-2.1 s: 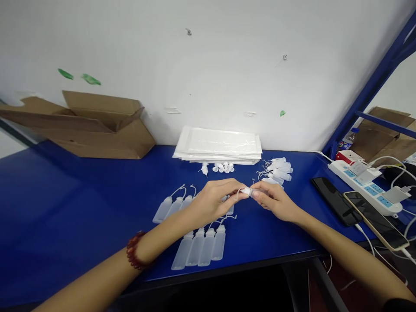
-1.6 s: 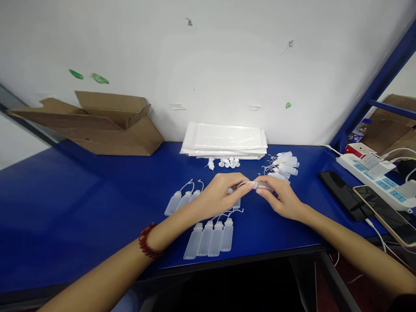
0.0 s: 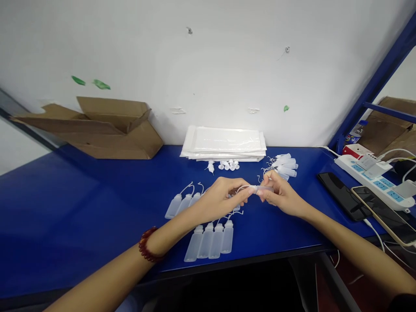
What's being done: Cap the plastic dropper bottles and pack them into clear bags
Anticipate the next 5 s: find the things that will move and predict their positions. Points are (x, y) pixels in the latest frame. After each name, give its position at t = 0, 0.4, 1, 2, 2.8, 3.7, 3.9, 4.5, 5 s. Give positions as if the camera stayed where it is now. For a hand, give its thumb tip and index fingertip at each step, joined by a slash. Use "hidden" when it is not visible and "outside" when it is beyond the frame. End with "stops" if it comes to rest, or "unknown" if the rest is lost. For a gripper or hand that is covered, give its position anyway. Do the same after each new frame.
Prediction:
small translucent dropper bottle: (263, 190) (261, 195) (290, 156) (287, 166) (286, 168) hidden hidden hidden hidden
small translucent dropper bottle: hidden hidden (230, 201) (230, 201) (230, 201) (230, 201) (232, 201) (245, 193) (252, 181)
white nozzle cap: hidden hidden hidden (210, 171) (208, 172) (224, 169) (224, 169) (227, 169) (233, 167)
left hand: (255, 189)/(253, 199) (257, 196)/(248, 210) (214, 164)/(220, 166) (209, 172)/(213, 169) (208, 172)/(210, 172) (228, 171)/(224, 171) (229, 171)/(225, 171) (232, 171)/(227, 172) (237, 170)/(234, 172)
right hand: (256, 191)/(265, 186) (257, 188)/(267, 187) (287, 156)/(292, 155) (283, 168)/(285, 165) (281, 169)/(283, 168) (236, 195)/(239, 192) (237, 196)/(242, 193) (244, 196)/(249, 197) (253, 178)/(250, 174)

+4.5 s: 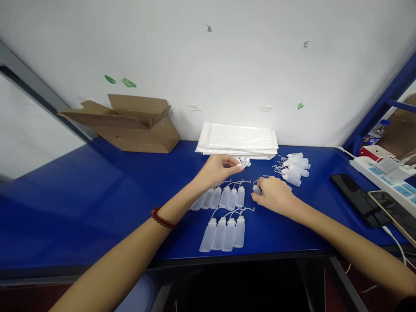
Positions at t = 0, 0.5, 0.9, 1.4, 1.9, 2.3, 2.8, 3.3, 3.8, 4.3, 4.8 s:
small translucent dropper bottle: (258, 190) (268, 178) (266, 178) (267, 182) (271, 179) (274, 180) (274, 180) (270, 179) (272, 181) (274, 181) (272, 185)
white nozzle cap: (239, 166) (246, 164) (253, 169) (255, 177) (256, 177) (256, 178) (256, 178) (257, 178) (256, 179) (259, 179) (259, 183)
left hand: (244, 168)/(239, 169) (249, 167)/(247, 169) (256, 170)/(256, 171) (258, 178)/(258, 180) (259, 180)/(259, 179) (258, 183)/(260, 179) (260, 182)/(258, 182) (258, 176)/(253, 189) (261, 178)/(247, 193) (263, 176)/(250, 192) (261, 183)/(261, 189)
right hand: (255, 193)/(260, 195) (265, 176)/(262, 172) (264, 174)/(256, 173) (262, 177)/(255, 181) (261, 177)/(260, 182) (260, 174)/(263, 182) (260, 173)/(268, 184) (262, 172)/(268, 184) (262, 173)/(267, 184) (257, 182)/(267, 190) (259, 184)/(264, 195)

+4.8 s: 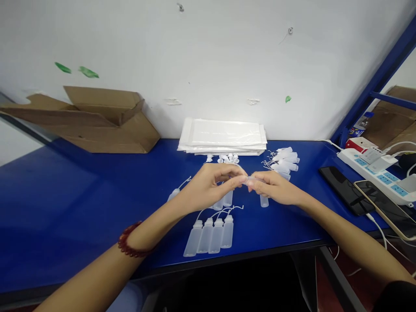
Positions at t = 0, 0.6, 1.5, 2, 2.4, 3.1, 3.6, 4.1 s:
small translucent dropper bottle: (252, 182) (254, 179) (254, 180) (255, 182) (277, 156) hidden hidden hidden
white nozzle cap: (246, 180) (244, 178) (245, 178) (245, 180) (266, 152) hidden hidden hidden
left hand: (247, 179)/(248, 186) (246, 176)/(243, 191) (249, 180)/(247, 188) (246, 183)/(248, 189) (228, 163)/(234, 160) (225, 165)/(234, 162) (225, 166)/(236, 168) (219, 169)/(231, 171)
right hand: (244, 181)/(252, 192) (246, 182)/(250, 184) (248, 171)/(254, 189) (248, 173)/(254, 190) (267, 151)/(270, 164) (254, 175)/(253, 175) (230, 209)/(235, 207) (239, 198)/(225, 196)

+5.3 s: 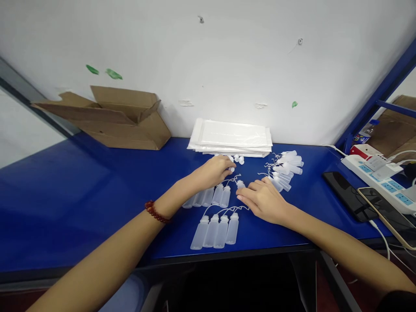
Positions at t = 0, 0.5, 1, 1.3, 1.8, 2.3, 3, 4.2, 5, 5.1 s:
small translucent dropper bottle: (242, 188) (251, 172) (248, 180) (249, 178) (255, 178) (256, 180) (259, 177) stops
white nozzle cap: (232, 169) (238, 164) (238, 169) (239, 171) (245, 174) (248, 175) stops
left hand: (231, 169)/(237, 170) (241, 166)/(246, 166) (242, 169)/(245, 173) (243, 171)/(245, 177) (247, 175)/(251, 177) (248, 175)/(250, 175) (251, 178)/(252, 180) (251, 177)/(248, 188) (251, 172)/(243, 187) (250, 171)/(242, 186)
right hand: (238, 196)/(239, 196) (251, 178)/(247, 180) (249, 184)/(253, 182) (249, 180)/(249, 175) (251, 177)/(250, 187) (252, 175)/(248, 182) (250, 173)/(252, 182) (255, 170)/(255, 179) (254, 171)/(251, 178) (252, 174)/(249, 179)

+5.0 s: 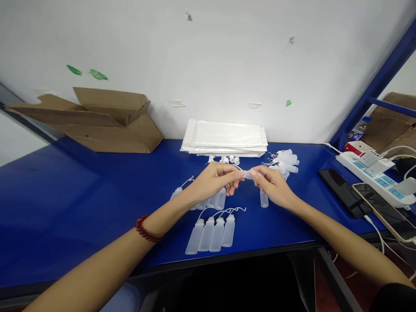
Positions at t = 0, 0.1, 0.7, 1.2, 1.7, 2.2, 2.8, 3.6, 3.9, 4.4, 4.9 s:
small translucent dropper bottle: (250, 175) (252, 175) (255, 180) (255, 181) (276, 156) (276, 161) hidden hidden hidden hidden hidden
larger translucent dropper bottle: (228, 231) (228, 231) (228, 231) (228, 231) (228, 231) (228, 231) (228, 231) (228, 231) (238, 212) (247, 180) (247, 177)
white nozzle cap: (242, 174) (244, 173) (245, 179) (245, 180) (267, 151) hidden hidden hidden hidden hidden hidden
white nozzle cap: hidden hidden hidden hidden hidden (225, 160) (227, 163) (230, 164) (232, 158) (236, 159) (241, 164)
left hand: (246, 172)/(238, 187) (245, 171)/(238, 187) (247, 182)/(248, 187) (250, 181)/(239, 197) (224, 161)/(231, 161) (225, 168)/(229, 167) (227, 167)/(234, 164) (230, 165)/(238, 164) (233, 159)/(238, 157) (237, 161)/(243, 156) (242, 169)/(242, 161)
right hand: (249, 172)/(247, 178) (247, 174)/(245, 179) (249, 170)/(251, 188) (249, 173)/(252, 190) (267, 152)/(269, 164) (275, 161)/(273, 157) (242, 198)/(245, 203) (219, 257)/(233, 221) (230, 232)/(234, 200) (244, 189)/(243, 171) (247, 185)/(244, 168)

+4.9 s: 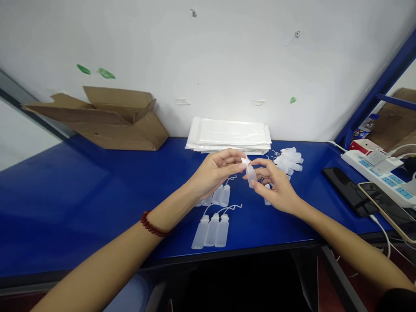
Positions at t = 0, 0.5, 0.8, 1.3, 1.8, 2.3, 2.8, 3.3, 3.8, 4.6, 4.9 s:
larger translucent dropper bottle: (251, 175) (253, 175) (254, 177) (258, 177) (261, 179) (263, 177) (257, 176) (257, 171) stops
white nozzle cap: (245, 161) (246, 164) (246, 167) (247, 170) (249, 175) (250, 172) (248, 172) (248, 169) (250, 172) stops
left hand: (246, 166)/(246, 159) (246, 168)/(246, 164) (248, 168)/(246, 167) (249, 168)/(251, 170) (251, 176)/(248, 182) (250, 177)/(253, 172) (252, 172)/(248, 179) (252, 169)/(251, 174) (251, 175)/(249, 180) (248, 176)/(246, 177) (254, 176)/(248, 183)
right hand: (251, 183)/(249, 165) (252, 179)/(250, 169) (252, 172)/(252, 170) (256, 169)/(261, 168) (255, 169)/(262, 169) (257, 166)/(263, 169) (252, 169)/(259, 173) (255, 167)/(260, 176) (258, 165)/(269, 175) (255, 167)/(265, 177) (257, 167)/(262, 175)

